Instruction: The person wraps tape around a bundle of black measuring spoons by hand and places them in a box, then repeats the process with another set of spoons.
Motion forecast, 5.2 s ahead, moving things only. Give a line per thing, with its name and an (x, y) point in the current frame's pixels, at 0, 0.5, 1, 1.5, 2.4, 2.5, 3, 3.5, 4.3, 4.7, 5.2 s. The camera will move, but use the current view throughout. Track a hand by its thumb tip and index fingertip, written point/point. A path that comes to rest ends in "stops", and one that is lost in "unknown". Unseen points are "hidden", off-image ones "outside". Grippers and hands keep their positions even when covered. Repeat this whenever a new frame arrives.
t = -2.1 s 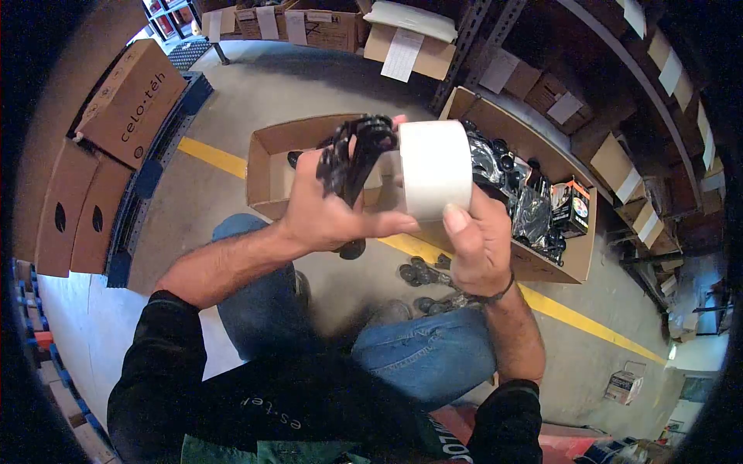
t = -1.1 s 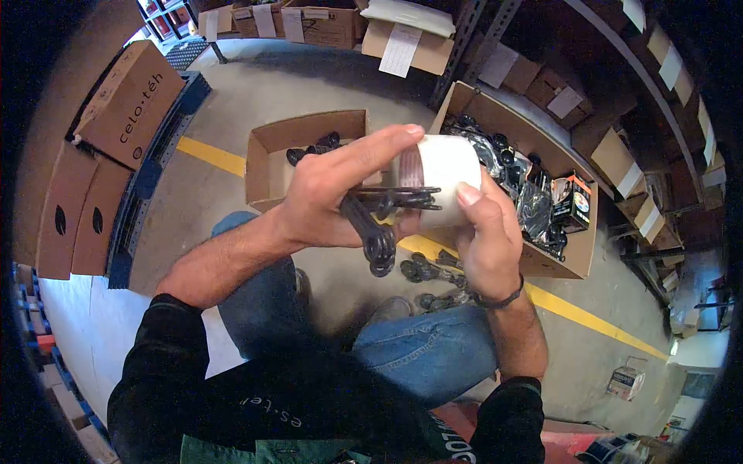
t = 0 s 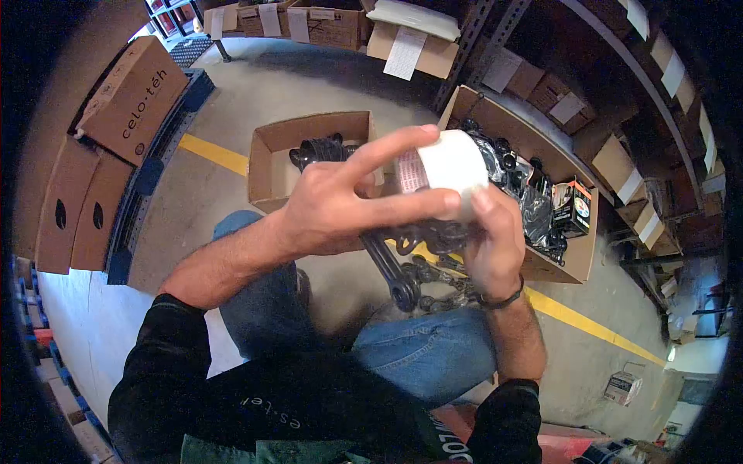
roll of clear packing tape: (443, 172) (442, 181) (442, 181) (441, 190) (427, 209) (433, 178) (460, 145) (427, 165) (429, 167) (429, 173) (431, 175)
thick bundle of black measuring spoons: (381, 238) (381, 226) (380, 209) (387, 199) (372, 181) (362, 173) (355, 166) (350, 175) (357, 175) (369, 188) (372, 194)
left hand: (398, 212)/(436, 202) (411, 228)/(428, 139) (410, 220)/(425, 131) (413, 239)/(419, 138) (409, 223)/(412, 189) (409, 201)/(406, 182) (398, 146)/(413, 152) (422, 219)/(401, 122) (425, 224)/(398, 128) (422, 232)/(397, 130) (418, 232)/(399, 131)
right hand: (478, 197)/(431, 171) (476, 187)/(435, 157) (474, 198)/(437, 153) (468, 192)/(434, 176) (449, 210)/(449, 151) (469, 170)/(499, 124) (484, 163)/(455, 151) (456, 183)/(421, 156) (466, 176)/(422, 164) (446, 185)/(406, 164) (450, 184)/(410, 163)

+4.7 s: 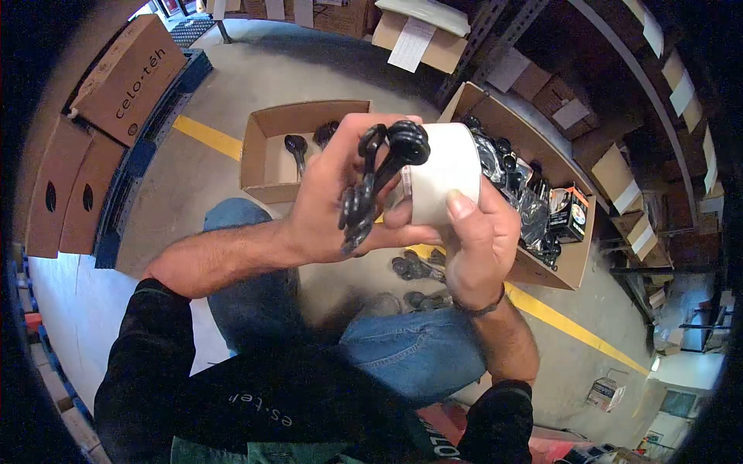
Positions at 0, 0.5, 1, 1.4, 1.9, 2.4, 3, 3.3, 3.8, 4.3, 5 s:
roll of clear packing tape: (441, 174) (440, 176) (439, 177) (428, 189) (409, 171) (387, 194) (385, 195) (390, 191) (398, 188) (407, 133) (412, 154)
thick bundle of black measuring spoons: (374, 186) (377, 192) (372, 201) (380, 210) (353, 148) (359, 154) (357, 152) (355, 150) (344, 136) (381, 164) (343, 112)
left hand: (426, 236)/(410, 125) (423, 236)/(413, 127) (427, 236)/(410, 126) (427, 233)/(409, 129) (411, 202)/(397, 140) (389, 203)/(373, 153) (389, 210)/(376, 167) (397, 203)/(377, 163) (385, 181)/(396, 135) (398, 169)/(420, 134) (387, 115)/(381, 110)
right hand: (460, 190)/(417, 162) (464, 189)/(421, 162) (463, 190)/(422, 168) (460, 194)/(418, 172) (467, 168)/(490, 137) (435, 187)/(440, 183) (439, 188)/(445, 175) (434, 170)/(442, 162) (453, 156)/(432, 168) (437, 147)/(418, 146) (400, 151)/(425, 130)

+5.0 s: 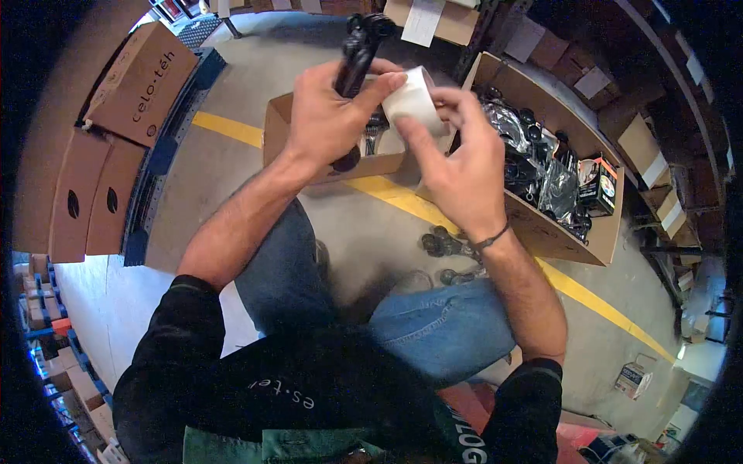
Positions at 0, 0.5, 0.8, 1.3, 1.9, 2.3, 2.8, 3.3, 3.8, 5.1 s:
roll of clear packing tape: (413, 104) (452, 119) (474, 133) (558, 282) (574, 208) (383, 260) stops
thick bundle of black measuring spoons: (352, 84) (345, 87) (297, 81) (197, 197) (151, 175) (232, 67) (311, 42) (336, 88) (382, 209) (409, 116)
strip of clear tape: hidden (408, 99) (407, 92) (294, 353) (117, 319) (322, 26) (427, 31) (539, 132) outside (419, 101)
left hand: (397, 82)/(391, 78) (401, 86)/(401, 84) (360, 60)/(361, 61) (154, 347)/(115, 321) (90, 189)/(80, 182) (300, 34)/(291, 31) (400, 41)/(394, 39) (394, 70)/(395, 61) (448, 174)/(434, 189) (435, 125)/(414, 145)
right hand: (411, 115)/(436, 93) (427, 131)/(449, 121) (446, 149)/(471, 143) (464, 337)/(503, 298) (487, 236)/(490, 222) (387, 271)/(393, 262) (429, 97)/(433, 16) (541, 146)/(562, 122) (394, 97)/outside (435, 99)/(442, 106)

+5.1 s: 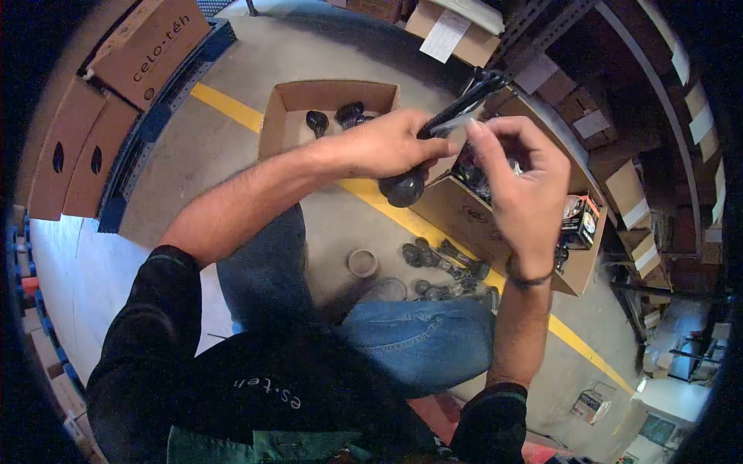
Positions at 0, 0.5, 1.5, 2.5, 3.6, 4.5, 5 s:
thick bundle of black measuring spoons: (435, 133) (441, 137) (457, 140) (426, 135) (428, 120) (409, 132) (420, 127)
strip of clear tape: (453, 123) (446, 124) (472, 122) (453, 150) (444, 113) (446, 116) (469, 105)
left hand: (459, 148)/(433, 162) (451, 159)/(427, 159) (465, 124)/(467, 158) (451, 105)/(433, 176) (458, 148)/(443, 148) (466, 177)/(443, 190) (465, 123)/(453, 171)
right hand: (476, 128)/(478, 135) (454, 122)/(468, 140) (461, 115)/(490, 147) (482, 141)/(473, 125) (460, 118)/(464, 108) (464, 128)/(453, 121) (496, 100)/(470, 125)

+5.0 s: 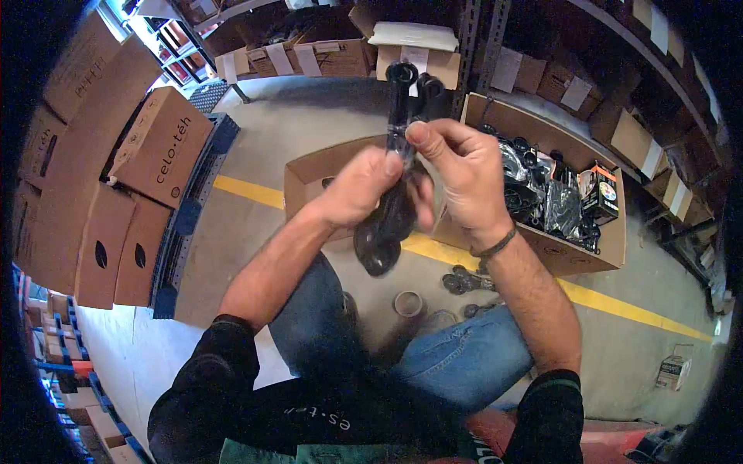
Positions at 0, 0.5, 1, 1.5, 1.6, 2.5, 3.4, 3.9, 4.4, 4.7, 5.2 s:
thick bundle of black measuring spoons: (397, 168) (409, 174) (417, 151) (322, 204) (324, 207) (317, 188) stops
strip of clear tape: (401, 142) (413, 143) (394, 156) hidden hidden hidden hidden hidden hidden hidden hidden
small bunch of black measuring spoons: hidden hidden hidden hidden hidden (550, 173) (429, 150) (388, 135) (413, 141) (388, 133) (453, 178)
left hand: (399, 158)/(418, 197) (415, 171)/(430, 192) (396, 171)/(408, 152) (318, 188)/(329, 179) (334, 185)/(342, 174) (463, 209)/(466, 184) (386, 89)/(407, 95) (393, 102)/(420, 114) (412, 117)/(439, 128) (392, 99)/(404, 112) (456, 178)/(454, 200)
right hand: (412, 130)/(410, 157) (414, 144)/(406, 133) (398, 167)/(401, 134) (558, 141)/(555, 136) (543, 170)/(543, 159) (547, 187)/(550, 187) (448, 191)/(460, 195) (459, 180)/(448, 185) (436, 176)/(422, 179) (476, 172)/(479, 167) (495, 171)/(484, 141)

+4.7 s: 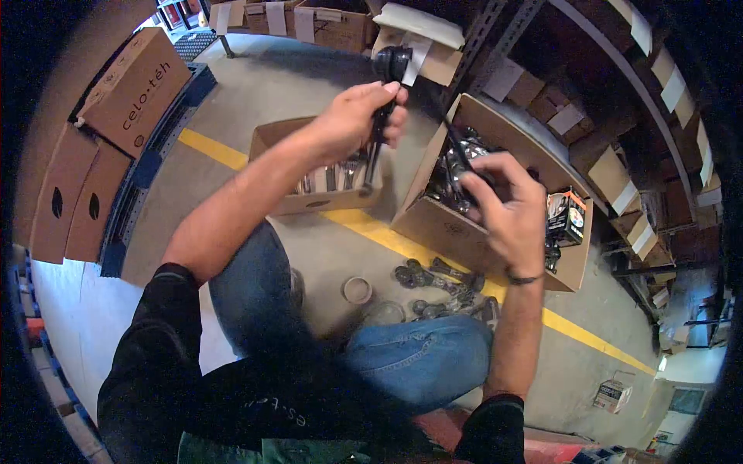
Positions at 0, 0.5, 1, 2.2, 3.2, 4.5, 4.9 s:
small bunch of black measuring spoons: (381, 116) (440, 178) (398, 153) (376, 112) (390, 143) (385, 132) (401, 171)
black measuring spoon: hidden hidden hidden (407, 103) (396, 144) (391, 132) (409, 175)
left hand: (394, 82)/(403, 98) (443, 179)/(434, 200) (424, 153)/(416, 166) (388, 76)/(405, 82) (412, 114)/(419, 130) (404, 109)/(409, 123) (433, 155)/(429, 175)
right hand: (467, 178)/(470, 173) (484, 180)/(481, 148) (478, 164)/(484, 129) (429, 155)/(417, 153) (514, 178)/(514, 186) (494, 180)/(498, 176) (521, 172)/(504, 152)

